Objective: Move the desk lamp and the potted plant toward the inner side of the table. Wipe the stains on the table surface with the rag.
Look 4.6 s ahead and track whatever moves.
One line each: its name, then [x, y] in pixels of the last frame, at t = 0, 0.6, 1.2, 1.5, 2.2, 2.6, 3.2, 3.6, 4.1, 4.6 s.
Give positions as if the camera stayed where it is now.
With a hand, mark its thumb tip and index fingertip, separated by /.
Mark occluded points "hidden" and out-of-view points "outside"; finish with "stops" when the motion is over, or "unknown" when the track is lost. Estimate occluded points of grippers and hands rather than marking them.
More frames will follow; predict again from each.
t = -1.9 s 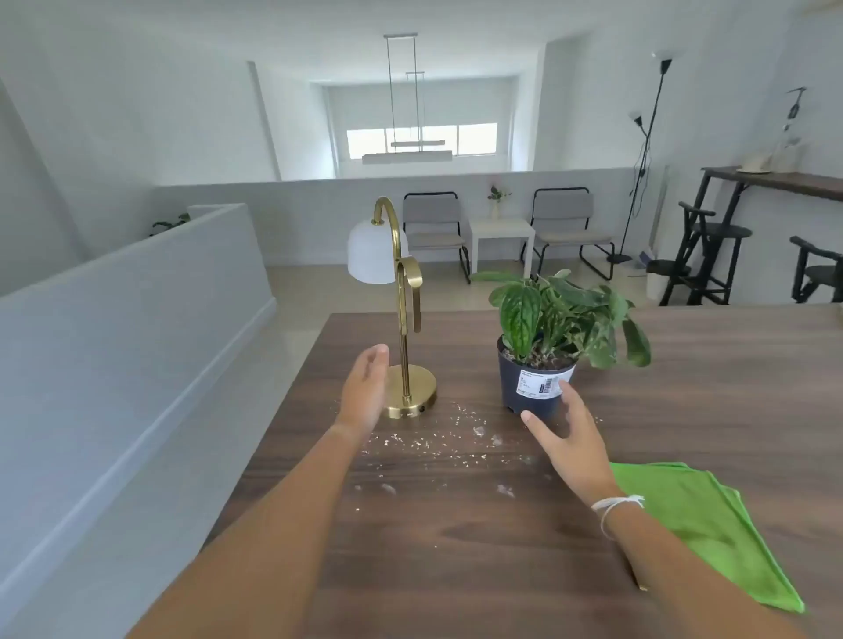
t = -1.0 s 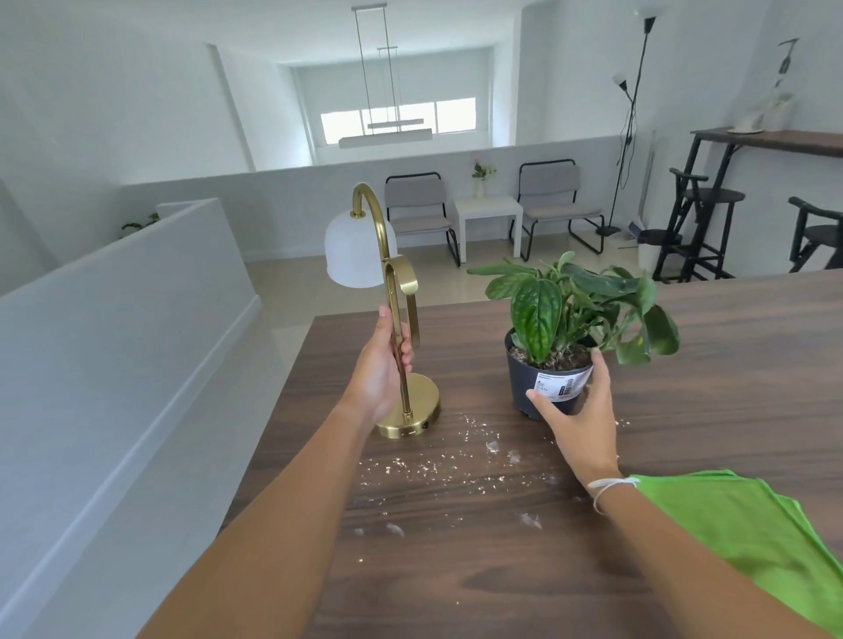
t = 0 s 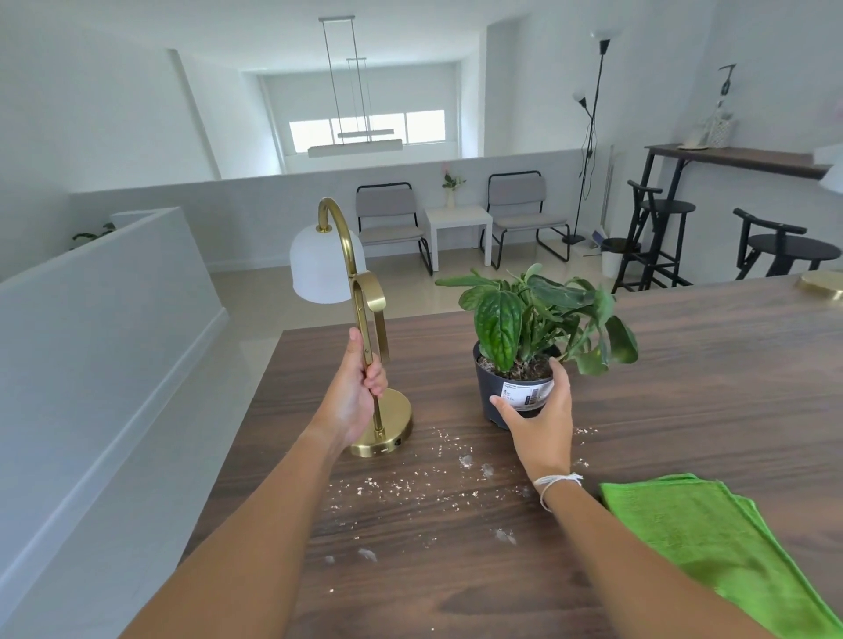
brass desk lamp with white shade: [364, 328] [370, 304] [357, 260] [345, 257] [327, 269] stops
leafy plant in dark pot: [520, 356] [517, 350] [474, 301] [451, 285] [423, 291] stops
green rag: [714, 549] [714, 549] [714, 549] [714, 549] [714, 549] [714, 549] [714, 549] [714, 549] [714, 549] [692, 523]
left hand: [356, 332]/[373, 352] [367, 307]/[387, 323] [353, 266]/[364, 277] [341, 262]/[354, 266] [327, 271]/[342, 278] [326, 270]/[351, 288] [303, 298]/[328, 312] [322, 354]/[337, 360] [355, 474]/[364, 464] [383, 595]/[371, 552]
right hand: [493, 396]/[549, 357] [493, 391]/[537, 363] [455, 341]/[491, 316] [433, 322]/[466, 298] [409, 325]/[438, 300] [413, 323]/[442, 293] [451, 348]/[485, 312] [474, 390]/[499, 354] [530, 514]/[549, 465] [605, 567]/[658, 507]

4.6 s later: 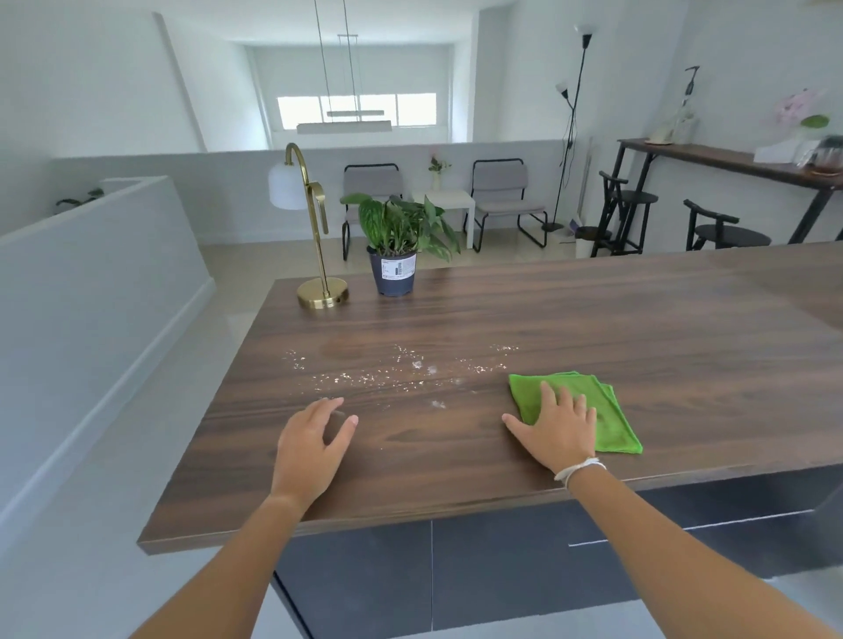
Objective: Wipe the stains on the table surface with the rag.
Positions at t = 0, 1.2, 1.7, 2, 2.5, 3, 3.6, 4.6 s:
green rag: [580, 410] [535, 374] [467, 371] [487, 392] [481, 382] [438, 355] [429, 350] [364, 382]
left hand: [351, 421]/[344, 402] [283, 384]/[277, 371] [281, 387]/[275, 377] [278, 383]/[272, 374] [283, 388]/[275, 376] [284, 383]/[279, 374] [281, 383]/[278, 374] [268, 376]/[271, 372]
right hand: [504, 416]/[545, 383] [493, 353]/[496, 345] [419, 356]/[424, 344] [445, 384]/[438, 367] [444, 374]/[435, 359] [405, 345]/[401, 334] [385, 343]/[385, 331] [326, 382]/[311, 372]

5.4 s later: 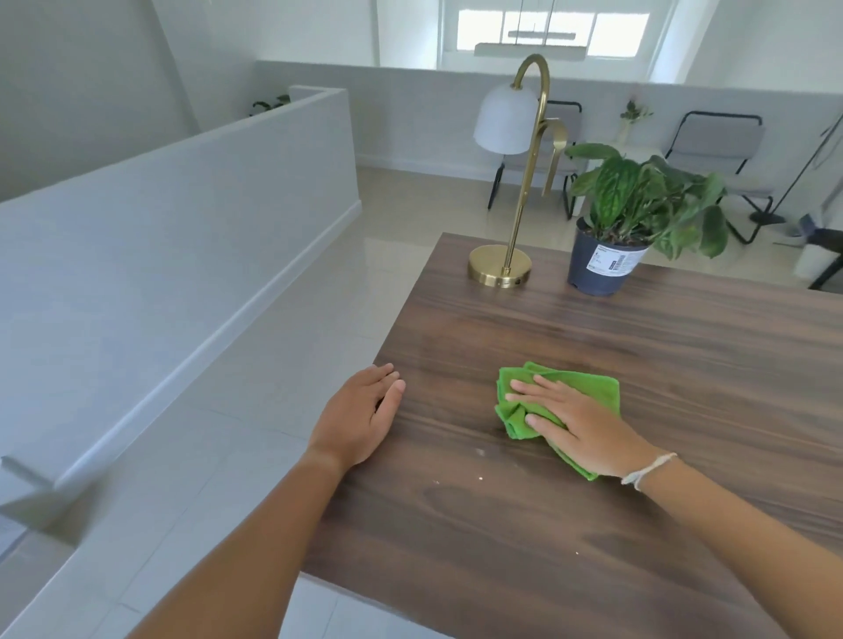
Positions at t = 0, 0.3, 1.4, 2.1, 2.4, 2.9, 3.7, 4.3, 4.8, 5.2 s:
green rag: [562, 411] [484, 399] [790, 518] outside outside [535, 502] [487, 550] [482, 423] [531, 391] [554, 426]
left hand: [398, 383]/[402, 370] [395, 380]/[403, 377] [409, 403]/[416, 394] [431, 455]/[427, 436] [438, 453]/[434, 435] [391, 421]/[395, 406] [357, 389]/[380, 382] [371, 358]/[390, 363] [395, 365]/[398, 353] [413, 381]/[409, 363]
right hand: [524, 416]/[503, 392] [442, 401]/[432, 378] [719, 484]/[720, 451] outside [689, 628]/[662, 565] [476, 494]/[476, 453] [436, 551]/[422, 504] [439, 429]/[426, 402] [485, 388]/[476, 362] [506, 423]/[500, 387]

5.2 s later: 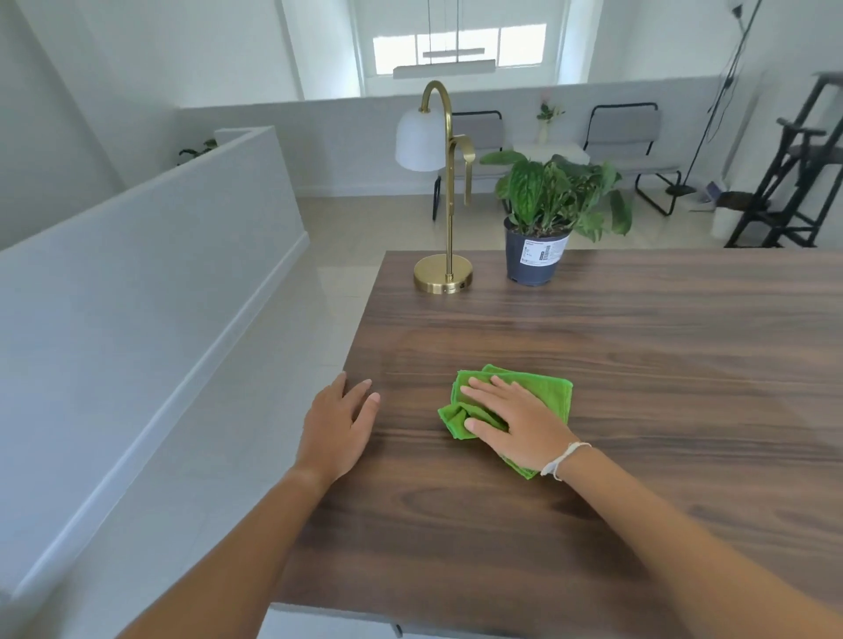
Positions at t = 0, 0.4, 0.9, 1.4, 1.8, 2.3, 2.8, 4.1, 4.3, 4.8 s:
green rag: [511, 410] [468, 408] [466, 374] [477, 380] [369, 390] [434, 378] [340, 423] [552, 488] [551, 488] [771, 494]
left hand: [375, 393]/[370, 378] [508, 398]/[507, 380] [511, 378]/[508, 351] [519, 391]/[522, 364] [411, 390]/[408, 362] [477, 387]/[477, 359] [384, 419]/[379, 386] [412, 445]/[411, 421] [415, 444]/[410, 417] [507, 436]/[494, 410]
right hand: [467, 416]/[457, 384] [572, 416]/[572, 391] [605, 416]/[600, 381] [608, 422]/[602, 385] [608, 421]/[601, 384] [607, 425]/[600, 387] [605, 420]/[598, 386] [519, 463]/[509, 425] [493, 482]/[503, 427] [722, 492]/[718, 428]

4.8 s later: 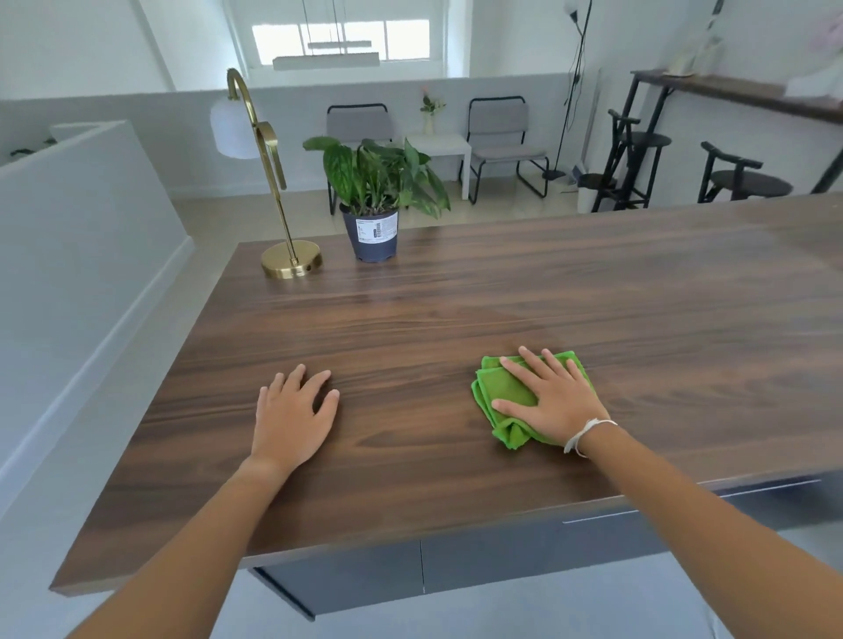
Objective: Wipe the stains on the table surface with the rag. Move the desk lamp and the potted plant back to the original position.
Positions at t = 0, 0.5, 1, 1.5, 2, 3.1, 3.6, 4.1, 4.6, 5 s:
brass desk lamp with white shade: [271, 178] [271, 178] [271, 178] [271, 178] [274, 169] [274, 166] [275, 160] [278, 157] [293, 173] [308, 209]
leafy plant in dark pot: [373, 203] [373, 203] [373, 203] [373, 203] [374, 201] [376, 202] [374, 201] [381, 195] [414, 214] [448, 253]
green rag: [531, 397] [565, 377] stops
left hand: [332, 393]/[325, 374] [341, 383]/[333, 362] [296, 328]/[286, 311] [281, 244]/[280, 233] [285, 203]/[294, 204] [276, 195]/[294, 206] [277, 188]/[292, 204] [281, 188]/[297, 204] [295, 206]/[314, 225] [307, 238]/[328, 259]
right hand: [495, 402]/[501, 356] [510, 370]/[515, 330] [418, 300]/[428, 268] [366, 250]/[400, 226] [361, 239]/[402, 203] [359, 231]/[397, 205] [358, 231]/[390, 210] [364, 230]/[396, 205] [395, 256]/[434, 223] [432, 298]/[471, 257]

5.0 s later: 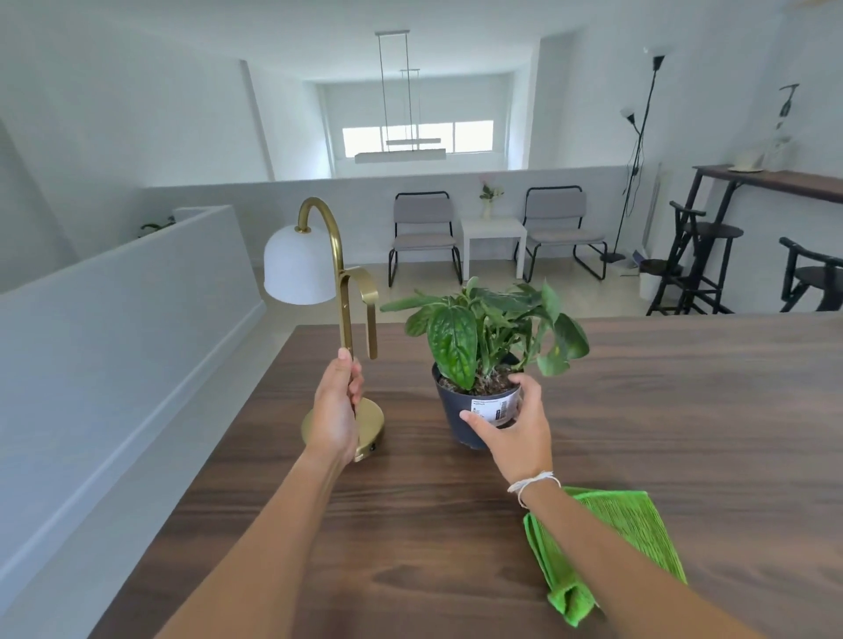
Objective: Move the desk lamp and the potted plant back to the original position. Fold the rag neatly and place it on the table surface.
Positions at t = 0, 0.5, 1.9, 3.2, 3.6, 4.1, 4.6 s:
brass desk lamp with white shade: [346, 327] [339, 331] [338, 345] stops
green rag: [613, 544] [613, 544] [609, 558] [671, 582] [638, 597] [617, 589] [616, 598]
left hand: [344, 350]/[361, 371] [336, 355]/[351, 373] [547, 519]/[539, 507] [596, 501]/[592, 468] [437, 511]/[440, 486] [329, 534]/[333, 502] [326, 550]/[328, 510]
right hand: [463, 417]/[506, 377] [457, 421]/[499, 385] [642, 532]/[649, 494] [707, 483]/[698, 472] [566, 552]/[594, 509] [557, 550]/[585, 504] [425, 569]/[450, 514]

